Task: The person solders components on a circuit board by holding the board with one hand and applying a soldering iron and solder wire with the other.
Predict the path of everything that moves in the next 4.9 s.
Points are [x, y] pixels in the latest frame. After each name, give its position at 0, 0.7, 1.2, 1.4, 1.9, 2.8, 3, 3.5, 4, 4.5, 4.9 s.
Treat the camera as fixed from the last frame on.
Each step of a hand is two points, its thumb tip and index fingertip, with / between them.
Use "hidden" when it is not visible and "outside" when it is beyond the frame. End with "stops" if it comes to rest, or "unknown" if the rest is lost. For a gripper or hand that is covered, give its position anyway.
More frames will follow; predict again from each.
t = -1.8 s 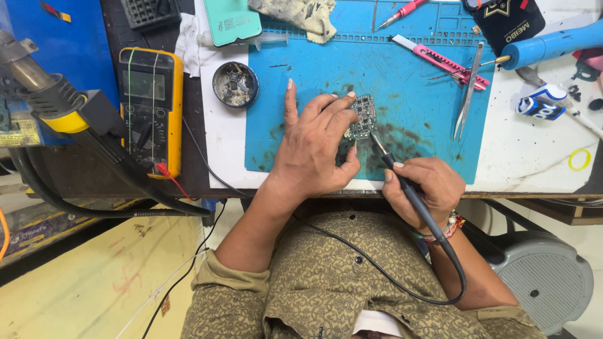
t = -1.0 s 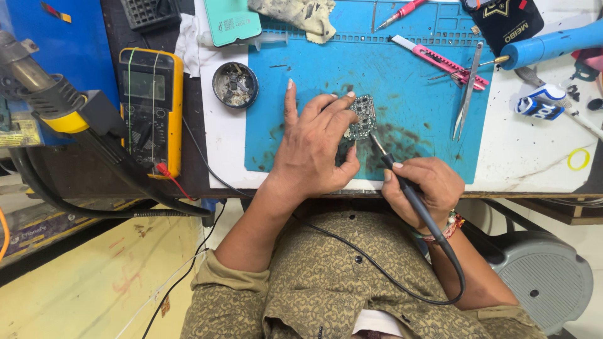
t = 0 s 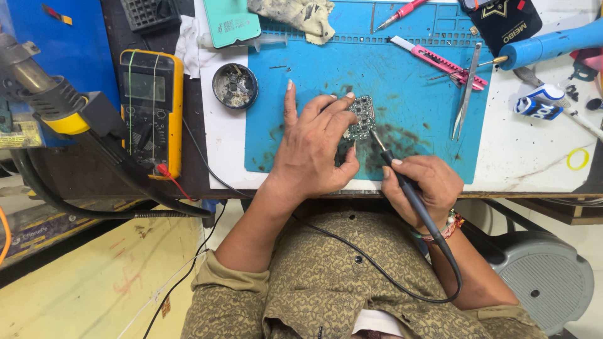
small green circuit board: [359, 118] [362, 117] [360, 117] [360, 118] [361, 118] [360, 118] [361, 118] [361, 118] [342, 124] stops
black corded soldering iron: [406, 186] [413, 189] [404, 189] [404, 190] [405, 191] [404, 190] [403, 190] [405, 193] [421, 200] [456, 16] outside
left hand: [353, 151]/[353, 121] [358, 151]/[350, 118] [355, 152]/[353, 125] [356, 152]/[353, 125] [356, 152]/[353, 124] [356, 153]/[354, 125] [356, 154]/[354, 125] [356, 153]/[355, 125] [252, 238]/[248, 240] [249, 216]/[267, 211] [226, 220]/[253, 211]
right hand: [387, 169]/[399, 163] [395, 170]/[407, 164] [386, 171]/[396, 168] [385, 171]/[396, 169] [385, 173]/[396, 170] [383, 173]/[396, 170] [384, 173]/[395, 170] [387, 174]/[398, 170] [393, 174]/[399, 162] [393, 7]/outside outside

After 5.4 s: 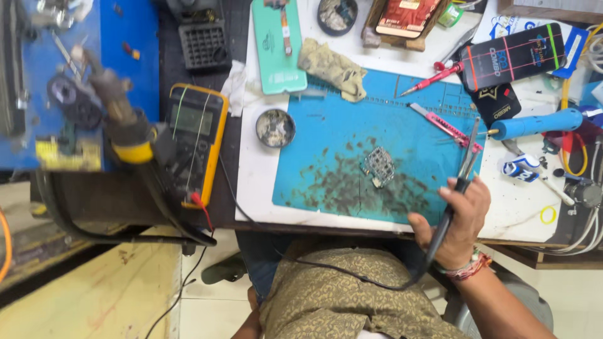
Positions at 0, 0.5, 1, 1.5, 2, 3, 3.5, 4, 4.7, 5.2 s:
black corded soldering iron: [453, 202] [451, 214] [428, 214] [425, 231] [420, 232] [434, 226] [421, 217] [411, 219] stops
left hand: [265, 265]/[274, 267] [274, 247]/[280, 253] [255, 237]/[255, 239] [345, 228]/[339, 222] [376, 201]/[380, 184] [384, 194]/[378, 154] [369, 200]/[362, 167] [368, 196]/[361, 170] stops
right hand: [412, 210]/[446, 188] [428, 220]/[436, 201] [419, 201]/[424, 187] [409, 210]/[418, 204] [403, 212]/[410, 208] [413, 208]/[420, 201] [396, 196]/[403, 189] [386, 197]/[394, 190] [383, 197]/[389, 190] [381, 198]/[389, 190]

